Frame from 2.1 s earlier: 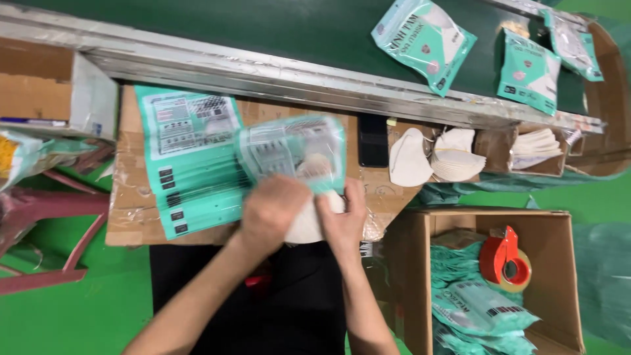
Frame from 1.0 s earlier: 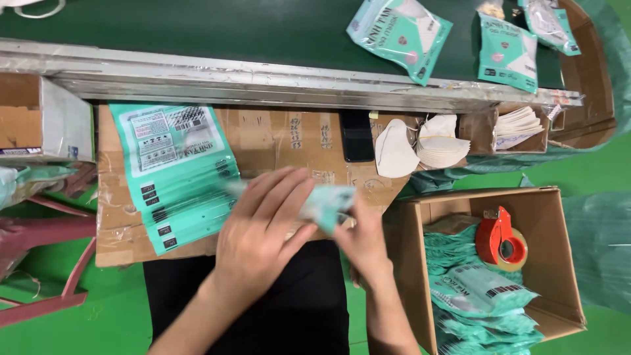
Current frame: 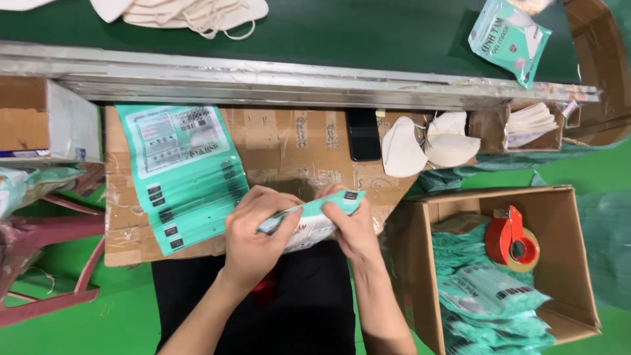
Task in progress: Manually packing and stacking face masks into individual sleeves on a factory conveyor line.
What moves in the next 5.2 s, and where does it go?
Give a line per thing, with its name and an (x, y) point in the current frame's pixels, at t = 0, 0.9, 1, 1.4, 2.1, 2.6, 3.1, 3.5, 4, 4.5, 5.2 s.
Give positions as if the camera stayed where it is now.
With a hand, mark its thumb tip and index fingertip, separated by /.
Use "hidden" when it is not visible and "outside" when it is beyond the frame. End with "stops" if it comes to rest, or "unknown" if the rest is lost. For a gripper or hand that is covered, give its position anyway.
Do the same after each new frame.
teal mask pouch: (311, 219) (407, 35) stops
teal mask pouch: (179, 144) (179, 144) (179, 144) (179, 144) (179, 144) (186, 146) (201, 150) (248, 145) (269, 146) (302, 164) (321, 234)
bunch of white folded masks: (192, 12) (354, 174) (365, 187) (343, 187) (335, 195) (341, 182) (253, 188) (276, 204) (301, 188) (306, 173) (315, 246)
left hand: (298, 210)/(298, 205) (332, 177)/(352, 162) (344, 209)/(357, 168) (315, 204)/(311, 170) (328, 206)/(312, 161) (211, 174)/(210, 165) (223, 177)/(224, 170) (273, 204)/(273, 194) (281, 188)/(270, 176) (324, 253)/(324, 241) (280, 212)/(280, 210)
right hand: (327, 206)/(328, 203) (346, 172)/(367, 137) (346, 191)/(364, 153) (329, 212)/(375, 157) (337, 206)/(352, 178) (355, 183)/(354, 180) (274, 168)/(276, 150) (293, 191)/(297, 176) (319, 184)/(324, 165) (334, 194)/(333, 186) (369, 189)/(368, 190)

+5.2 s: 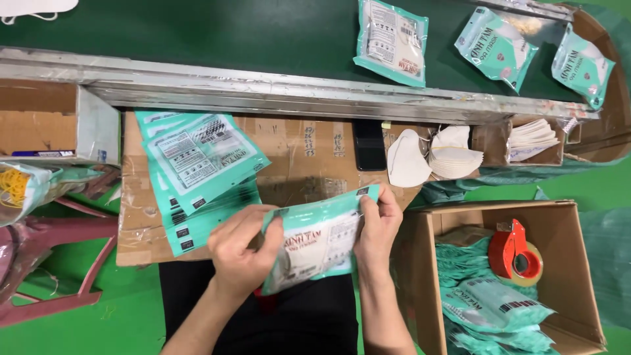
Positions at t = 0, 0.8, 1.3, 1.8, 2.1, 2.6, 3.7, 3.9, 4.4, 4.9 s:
teal mask pouch: (315, 240) (348, 156) (393, 72) stops
teal mask pouch: (205, 158) (205, 158) (211, 178) (208, 193) (220, 197) (216, 201) (212, 203) (209, 197) (193, 174) (175, 166)
stack of flat teal pouches: (199, 187) (199, 187) (203, 203) (215, 214) (229, 220) (225, 224) (218, 214) (215, 210) (203, 193) (188, 188)
left hand: (276, 216)/(275, 214) (262, 207)/(241, 174) (152, 204)/(139, 185) (151, 200)/(157, 182) (160, 202)/(173, 187) (164, 213)/(168, 197) (153, 218)/(155, 202) (152, 197)/(154, 177) (163, 152)/(155, 137) (142, 166)/(134, 146)
right hand: (362, 195)/(362, 196) (363, 158)/(372, 160) (274, 171)/(275, 155) (294, 165)/(294, 162) (297, 165)/(292, 163) (295, 167)/(288, 166) (289, 177)/(289, 169) (279, 180)/(280, 166) (261, 144)/(257, 142) (244, 145)/(234, 141)

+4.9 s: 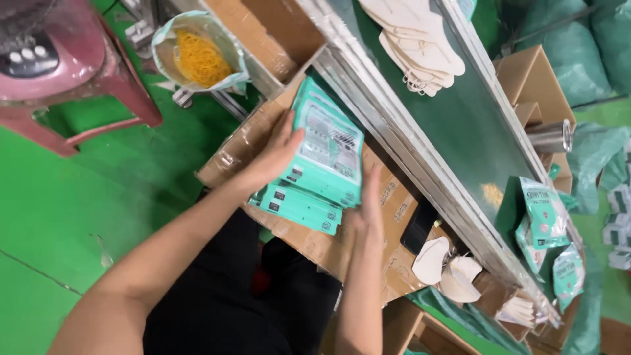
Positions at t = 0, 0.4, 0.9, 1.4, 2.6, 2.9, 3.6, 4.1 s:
teal mask pouch: (327, 146) (327, 148) (333, 143) (368, 139) (368, 139) (368, 139) (346, 139) (376, 168)
stack of flat teal pouches: (312, 166) (313, 162) (318, 158) (337, 169) stops
bunch of white folded masks: (422, 51) (422, 51) (422, 51) (419, 42) (405, 238) (403, 238) (410, 218) (364, 222)
left hand: (299, 129)/(291, 108) (284, 129)/(294, 128) (268, 140)/(278, 128) (419, 80)/(446, 44) (390, 253)/(401, 197) (375, 231)/(396, 204) (333, 171)/(337, 170) (370, 186)/(376, 181)
right hand: (376, 164)/(354, 154) (375, 171)/(356, 157) (368, 179)/(352, 161) (382, 200)/(369, 183) (397, 241)/(440, 230) (403, 246)/(429, 231) (428, 225)/(430, 213) (377, 215)/(383, 209)

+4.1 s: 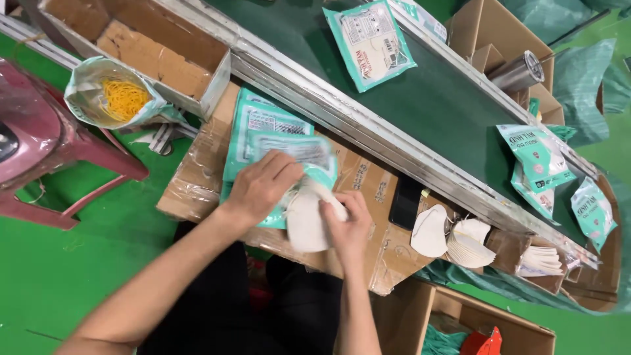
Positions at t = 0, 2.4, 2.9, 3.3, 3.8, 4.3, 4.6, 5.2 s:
teal mask pouch: (294, 160) (328, 254) (341, 265) (351, 274) (473, 152) (475, 133) stops
teal mask pouch: hidden (288, 163) (288, 163) (288, 163) (288, 163) (285, 148) (278, 149) (275, 156)
stack of flat teal pouches: (264, 158) (264, 158) (264, 158) (264, 158) (264, 158) (279, 171) (276, 173) (274, 175)
left hand: (294, 179)/(297, 173) (337, 269)/(337, 260) (345, 267)/(342, 268) (337, 270)/(331, 260) (255, 181)/(247, 150) (248, 118)/(251, 105) (255, 128)/(245, 116) (231, 154)/(230, 137)

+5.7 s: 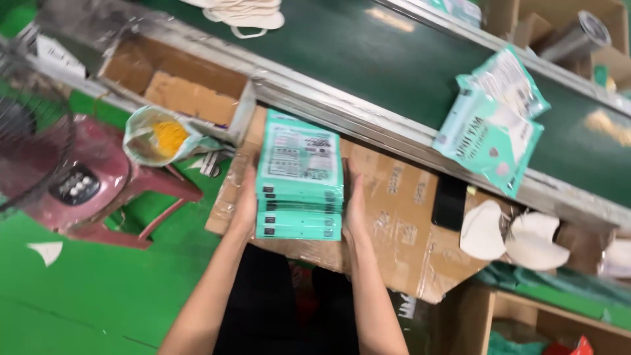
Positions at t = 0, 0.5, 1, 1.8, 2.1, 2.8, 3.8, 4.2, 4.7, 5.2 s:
teal mask pouch: (488, 136) (488, 136) (488, 136) (488, 136) (515, 94) (514, 106) stops
teal mask pouch: (301, 161) (311, 153) (317, 150) (334, 138) (334, 138) (334, 138) (299, 146) (301, 154) (333, 161) (313, 131)
bunch of white folded masks: (242, 12) (242, 12) (242, 12) (319, 34) (368, 103) (398, 223) (404, 220) (330, 198) (351, 215) (347, 194)
left hand: (251, 168)/(269, 166) (238, 162)/(249, 151) (246, 163)/(251, 152) (343, 57)/(354, 41) (371, 115)/(394, 99) (384, 249)/(384, 182) (304, 180)/(303, 174) (306, 178)/(308, 176) (339, 218)/(346, 208) (334, 191)/(327, 179)
right hand: (360, 174)/(345, 159) (362, 170)/(343, 156) (346, 157)/(334, 149) (414, 199)/(423, 187) (464, 148)/(507, 128) (391, 236)/(438, 206) (420, 226)/(420, 213) (349, 191)/(354, 178) (365, 206)/(373, 199) (364, 219)/(362, 209)

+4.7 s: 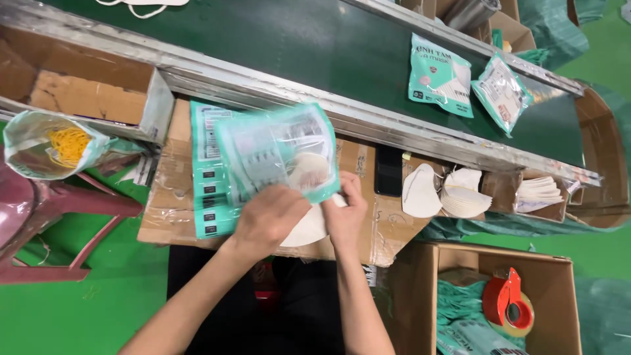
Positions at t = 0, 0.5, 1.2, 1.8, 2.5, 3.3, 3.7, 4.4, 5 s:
teal mask pouch: (279, 155) (251, 122) (306, 210) (333, 241) (394, 116) (457, 94) stops
teal mask pouch: hidden hidden (268, 184) (268, 184) (268, 184) (268, 184) (268, 184) (268, 184) (270, 170)
bunch of white folded masks: (309, 202) (302, 180) (315, 212) (329, 248) hidden hidden hidden hidden hidden
bunch of white folded masks: (148, 4) (148, 4) (148, 4) (148, 4) (148, 4) (416, 206) (370, 218) (383, 211) (308, 226)
left hand: (297, 210)/(302, 199) (286, 182)/(277, 170) (330, 225)/(332, 192) (306, 217)/(307, 207) (287, 120)/(265, 68) (385, 230)/(395, 172) (359, 239)/(352, 177) (341, 233)/(349, 204) (267, 215)/(275, 204)
right hand: (321, 191)/(327, 182) (322, 204)/(319, 193) (341, 228)/(349, 209) (375, 208)/(374, 207) (397, 143)/(414, 135) (395, 212)/(406, 197) (360, 229)/(398, 195) (388, 222)/(390, 213) (333, 216)/(334, 210)

